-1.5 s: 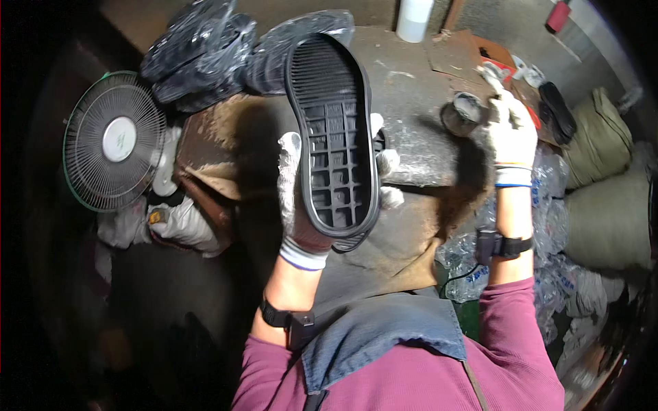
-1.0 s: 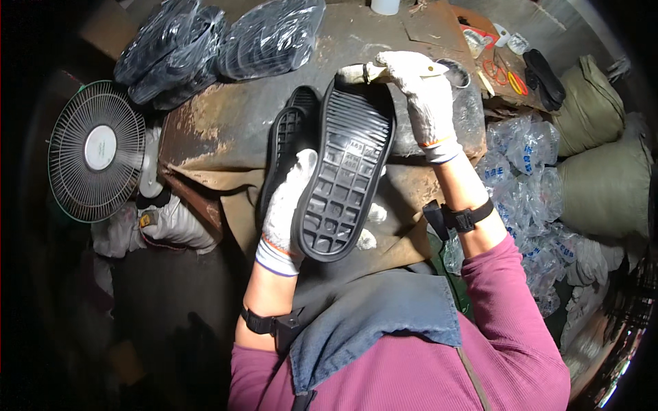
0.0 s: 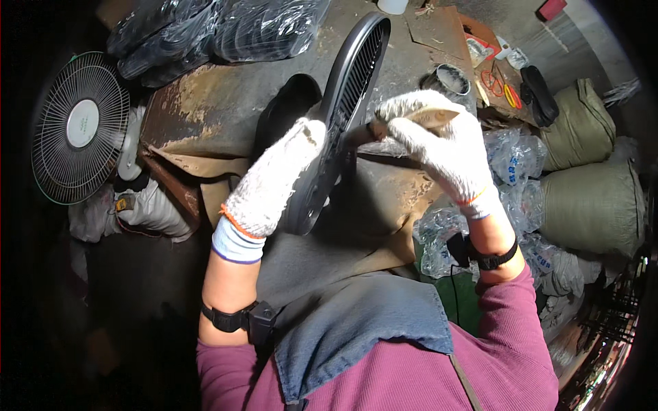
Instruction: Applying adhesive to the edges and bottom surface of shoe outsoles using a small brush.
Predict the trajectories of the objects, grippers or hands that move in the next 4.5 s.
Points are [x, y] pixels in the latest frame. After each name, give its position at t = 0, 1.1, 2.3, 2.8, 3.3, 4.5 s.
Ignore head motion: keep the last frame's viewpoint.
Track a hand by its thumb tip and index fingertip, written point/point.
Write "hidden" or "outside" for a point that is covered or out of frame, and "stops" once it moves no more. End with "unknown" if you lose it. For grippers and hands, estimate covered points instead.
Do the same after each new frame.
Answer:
small wooden-handled brush: [396, 125] [404, 74] [311, 216] [320, 181] [364, 66] [293, 201]
black rubber outsole: [337, 128] [337, 159] [291, 121] [268, 121] [303, 141] [286, 140]
left hand: [301, 136]/[325, 129] [294, 140]/[356, 147] [244, 131]/[304, 108] [233, 162]/[267, 125] [294, 162]/[307, 150] [258, 161]/[298, 137]
right hand: [393, 125]/[386, 114] [399, 77]/[400, 69] [320, 230]/[302, 220] [316, 186]/[310, 169] [355, 73]/[356, 64] [297, 207]/[291, 198]

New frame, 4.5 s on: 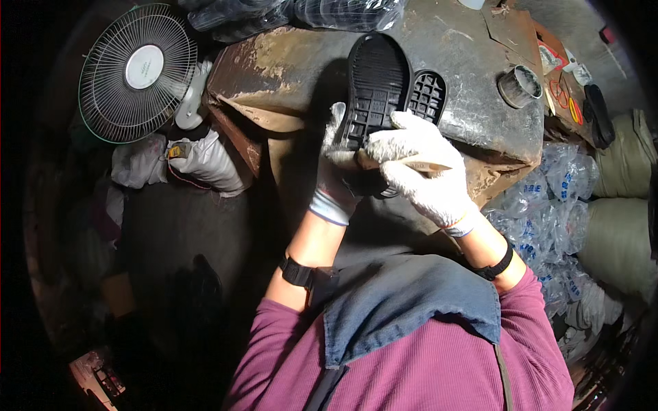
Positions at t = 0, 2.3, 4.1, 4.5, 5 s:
small wooden-handled brush: [386, 161] [498, 59] [529, 57] [477, 61] [446, 169]
black rubber outsole: hidden [360, 128] [447, 83] [444, 131] [428, 90]
left hand: [344, 122]/[386, 107] [322, 128]/[324, 118] [395, 77]/[457, 79] [401, 102]/[457, 122] [378, 77]/[432, 91]
right hand: [388, 168]/[384, 158] [517, 82]/[509, 68] [529, 67]/[520, 60] [483, 67]/[476, 50] [454, 168]/[455, 147]

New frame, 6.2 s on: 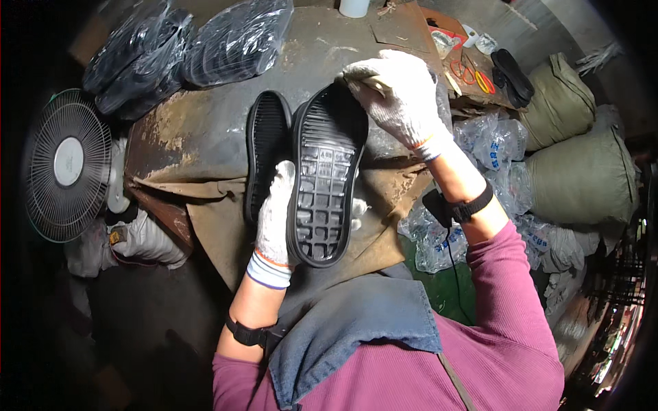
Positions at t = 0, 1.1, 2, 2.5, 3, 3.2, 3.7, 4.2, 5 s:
small wooden-handled brush: [365, 82] [313, 163] [284, 217] [329, 105] [381, 81] [355, 84] [433, 73] [439, 74] [365, 91]
black rubber outsole: [327, 175] [307, 168] [263, 146] [278, 200] hidden hidden hidden hidden hidden
black rubber outsole: [265, 152] [265, 152] [265, 152] [265, 152] [265, 152] [265, 152] [271, 162] [264, 170] [328, 189]
left hand: [279, 164]/[341, 167] [317, 188]/[322, 155] [233, 173]/[242, 148] [270, 215]/[271, 193] [139, 357]/[132, 318] [154, 256]/[159, 236] [256, 185]/[240, 168] [249, 186]/[262, 164] [283, 166]/[340, 171]
right hand: [355, 83]/[355, 74] [316, 176]/[309, 165] [280, 226]/[275, 209] [343, 105]/[337, 92] [399, 80]/[387, 71] [396, 88]/[393, 77] [429, 72]/[430, 69] [441, 73]/[433, 68] [369, 94]/[363, 81]

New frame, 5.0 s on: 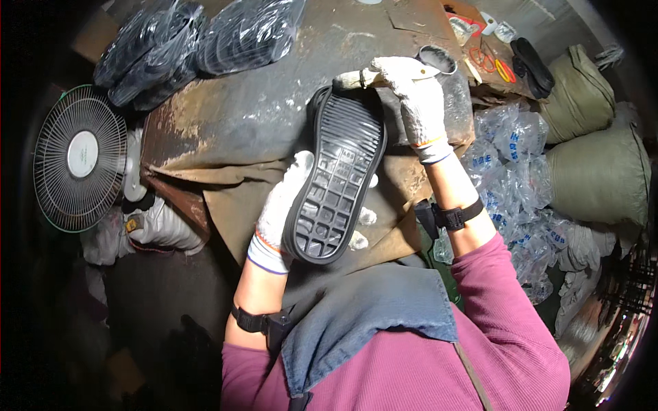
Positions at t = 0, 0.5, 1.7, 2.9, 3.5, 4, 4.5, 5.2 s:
small wooden-handled brush: [378, 76] [347, 194] [367, 75] [312, 180] [317, 199] [308, 161] [348, 50] [364, 54]
black rubber outsole: [337, 175] [280, 151] [327, 174] [260, 182] [194, 232] [231, 220] [207, 275] hidden
left hand: [296, 153]/[354, 158] [274, 133]/[323, 123] [293, 146]/[353, 150] [254, 155]/[306, 136] [187, 191]/[261, 131] [283, 186]/[275, 152] [246, 221]/[265, 204] [283, 166]/[288, 147]
right hand: [382, 79]/[376, 67] [356, 184]/[352, 160] [349, 80]/[348, 72] [315, 195]/[304, 181] [321, 207]/[314, 194] [296, 174]/[296, 160] [331, 65]/[324, 57] [401, 65]/[396, 51]

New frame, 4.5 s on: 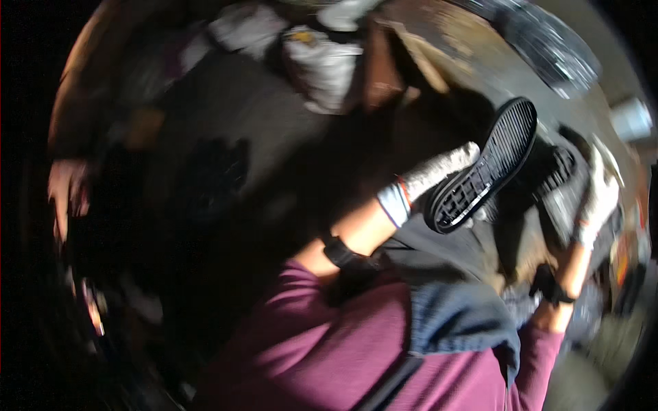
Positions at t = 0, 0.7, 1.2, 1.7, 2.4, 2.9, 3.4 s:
small wooden-handled brush: [607, 159] [605, 170] [624, 227] [613, 223] [616, 195] [562, 225] [604, 229]
black rubber outsole: [545, 180] [545, 180] [551, 202] [586, 169] [586, 215] [590, 183] [594, 205]
left hand: [455, 152]/[471, 159] [506, 155]/[521, 150] [555, 177]/[561, 175] [563, 143]/[570, 152] [557, 167]/[574, 209] [556, 144]/[575, 179] [566, 177]/[564, 188]
right hand: [593, 153]/[592, 141] [613, 203]/[616, 191] [624, 232]/[627, 226] [613, 222]/[614, 216] [617, 197]/[619, 186] [566, 225]/[569, 214] [606, 227]/[608, 221]

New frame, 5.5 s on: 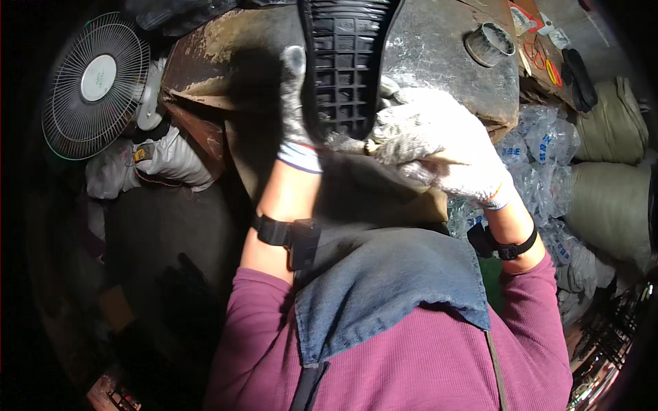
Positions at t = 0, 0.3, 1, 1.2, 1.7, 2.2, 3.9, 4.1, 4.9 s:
small wooden-handled brush: [386, 151] [380, 126] [392, 85] [382, 99] [434, 14] [431, 25] [375, 63] [366, 97] [351, 140]
black rubber outsole: [344, 46] [346, 47] [347, 50] [345, 58] [381, 82] [381, 93] [359, 108] [361, 101] [295, 55]
left hand: [280, 54]/[354, 45] [291, 63]/[349, 51] [325, 77]/[338, 62] [302, 70]/[335, 68] [341, 87]/[375, 89] [334, 92]/[387, 96] [314, 96]/[377, 89] [374, 134]/[371, 89] [230, 93]/[304, 60]
right hand: [404, 167]/[387, 152] [392, 126]/[384, 110] [389, 87]/[388, 76] [371, 111]/[370, 102] [426, 23]/[429, 14] [422, 27]/[420, 15] [375, 72]/[371, 60] [367, 109]/[358, 92] [355, 139]/[348, 122]

